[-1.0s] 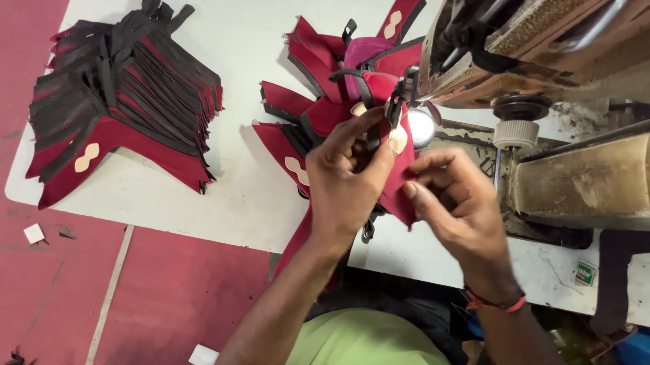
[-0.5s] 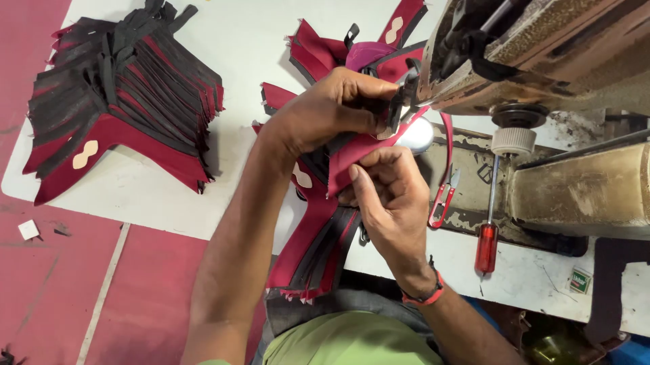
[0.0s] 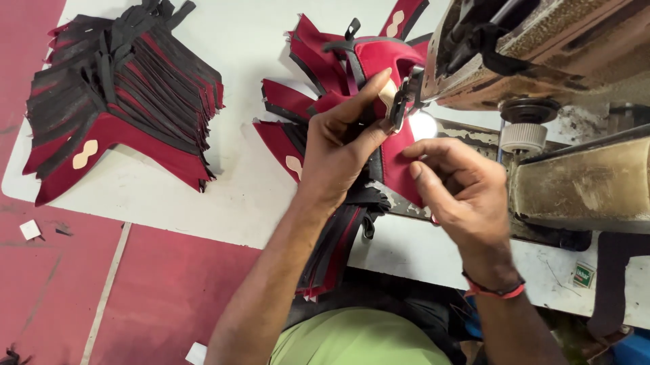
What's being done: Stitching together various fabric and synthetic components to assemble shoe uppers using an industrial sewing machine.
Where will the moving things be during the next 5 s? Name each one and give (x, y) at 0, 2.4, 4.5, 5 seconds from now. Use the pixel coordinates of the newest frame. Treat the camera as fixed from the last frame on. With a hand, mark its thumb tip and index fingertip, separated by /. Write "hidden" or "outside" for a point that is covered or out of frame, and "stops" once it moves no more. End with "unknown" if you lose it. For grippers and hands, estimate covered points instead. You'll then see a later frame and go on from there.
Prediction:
red shoe upper with black trim: (391, 122) (392, 134) (410, 113) (398, 80)
left hand: (387, 133)/(386, 80) (392, 17)/(404, 16) (376, 130)/(408, 101) (388, 84)/(406, 71)
right hand: (415, 171)/(403, 158) outside/(635, 150) unknown

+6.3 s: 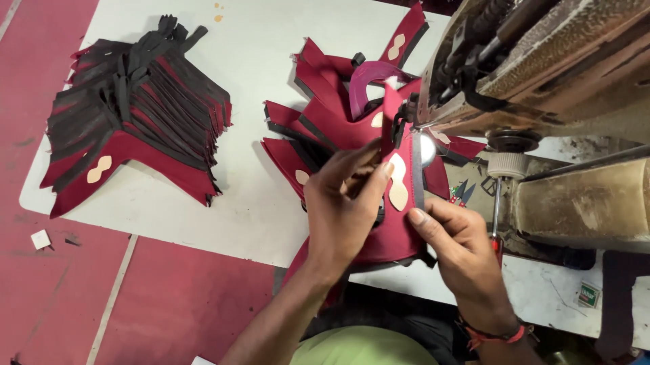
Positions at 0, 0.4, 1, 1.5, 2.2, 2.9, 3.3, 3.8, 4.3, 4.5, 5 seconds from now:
red shoe upper with black trim: (396, 208) (367, 189) (365, 181) (352, 181) (363, 185) (369, 182) (354, 170) (386, 174) (395, 169) (395, 174) (404, 147)
left hand: (388, 169)/(385, 144) (383, 145)/(393, 126) (387, 146)/(402, 125) (359, 160)/(376, 129) (372, 165)/(377, 125) (375, 159)/(388, 115) (378, 147)/(405, 104) (382, 150)/(379, 100) (381, 147)/(379, 95) (368, 107)/(380, 52) (364, 160)/(378, 119)
right hand: (414, 215)/(402, 228) (379, 202)/(366, 213) (368, 192)/(360, 220) (357, 186)/(348, 212) (369, 194)/(357, 210) (380, 203)/(374, 226) (368, 187)/(356, 205) (418, 177)/(414, 201) (430, 174)/(420, 187) (434, 180)/(430, 164) (403, 204)/(417, 176)

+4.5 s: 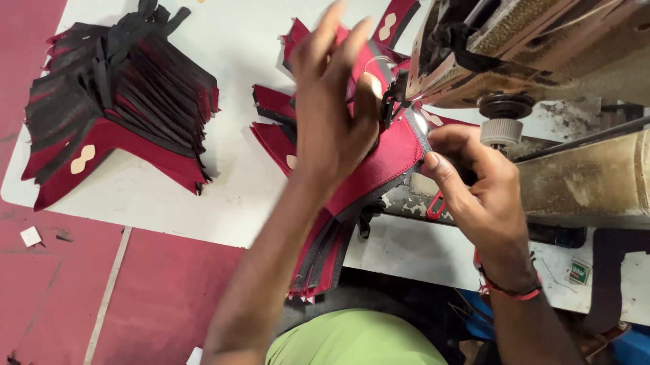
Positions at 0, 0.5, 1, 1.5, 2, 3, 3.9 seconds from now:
red shoe upper with black trim: (391, 152) (400, 125) (377, 128) (383, 146) (377, 151) (381, 124) (385, 131)
left hand: (361, 86)/(373, 26) (358, 143)/(372, 99) (349, 142)/(361, 121) (377, 156)/(373, 126) (373, 138)/(381, 106) (379, 129)/(369, 79) (363, 83)/(365, 80)
right hand: (430, 160)/(426, 144) (400, 186)/(413, 156) (332, 194)/(350, 165) (395, 195)/(399, 170) (369, 197)/(373, 186) (406, 178)/(395, 165) (459, 183)/(464, 161)

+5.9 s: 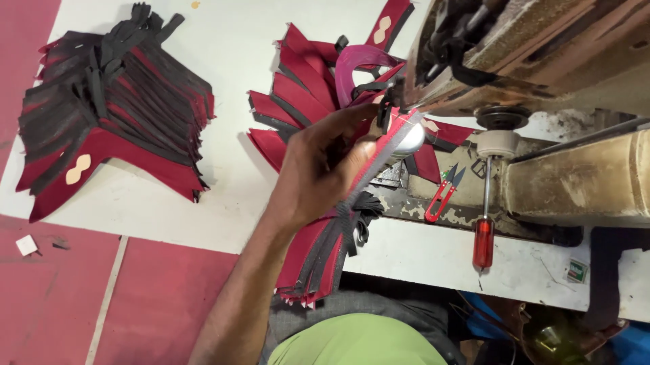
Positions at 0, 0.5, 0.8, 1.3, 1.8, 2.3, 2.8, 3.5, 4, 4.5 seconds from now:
red shoe upper with black trim: (374, 157) (379, 84) (338, 83) stops
red shoe upper with black trim: (313, 231) (313, 231) (313, 231) (306, 221) (364, 211) (335, 170) (323, 163) (319, 174) (361, 175) (321, 169)
left hand: (374, 145)/(381, 110) (358, 86)/(382, 78) (316, 154)/(311, 145) (316, 242)/(309, 225) (351, 179)/(328, 142) (349, 133)/(357, 110) (342, 137)/(355, 111) (329, 157)/(339, 107) (360, 157)/(353, 109) (340, 147)/(370, 95)

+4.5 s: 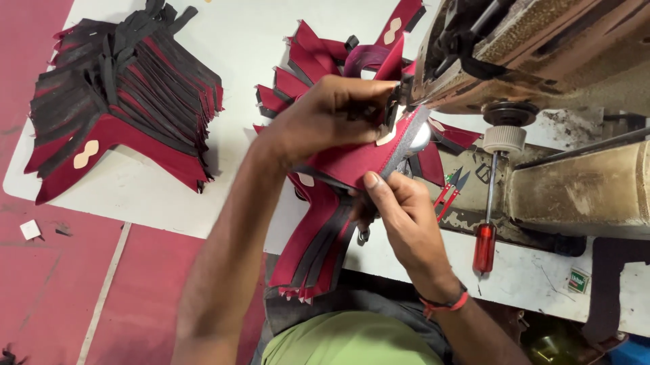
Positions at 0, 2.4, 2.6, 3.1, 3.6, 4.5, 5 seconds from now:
red shoe upper with black trim: (364, 157) (416, 130) (404, 132) (380, 143) (387, 158) (367, 150) (390, 134)
left hand: (375, 140)/(410, 89) (378, 143)/(394, 101) (364, 153)/(380, 121) (356, 153)/(367, 131) (385, 168)/(379, 129) (376, 139)/(409, 95) (384, 138)/(378, 84)
right hand: (371, 178)/(359, 203) (609, 217)/outside (453, 201)/(478, 167) (340, 199)/(354, 181) (400, 205)/(408, 183) (351, 180)/(351, 175) (410, 180)/(400, 171)

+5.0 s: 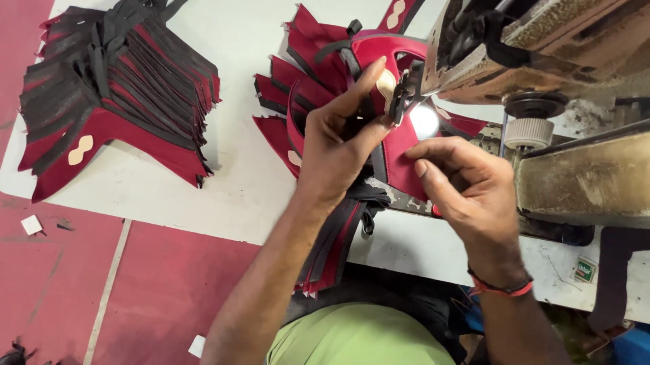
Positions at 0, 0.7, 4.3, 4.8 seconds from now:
red shoe upper with black trim: (398, 122) (409, 123) (410, 131) (404, 59)
left hand: (391, 126)/(385, 67) (384, 122)/(377, 58) (403, 124)/(406, 98) (393, 81)/(406, 66)
right hand: (419, 170)/(408, 161) (450, 191)/(444, 158) unknown

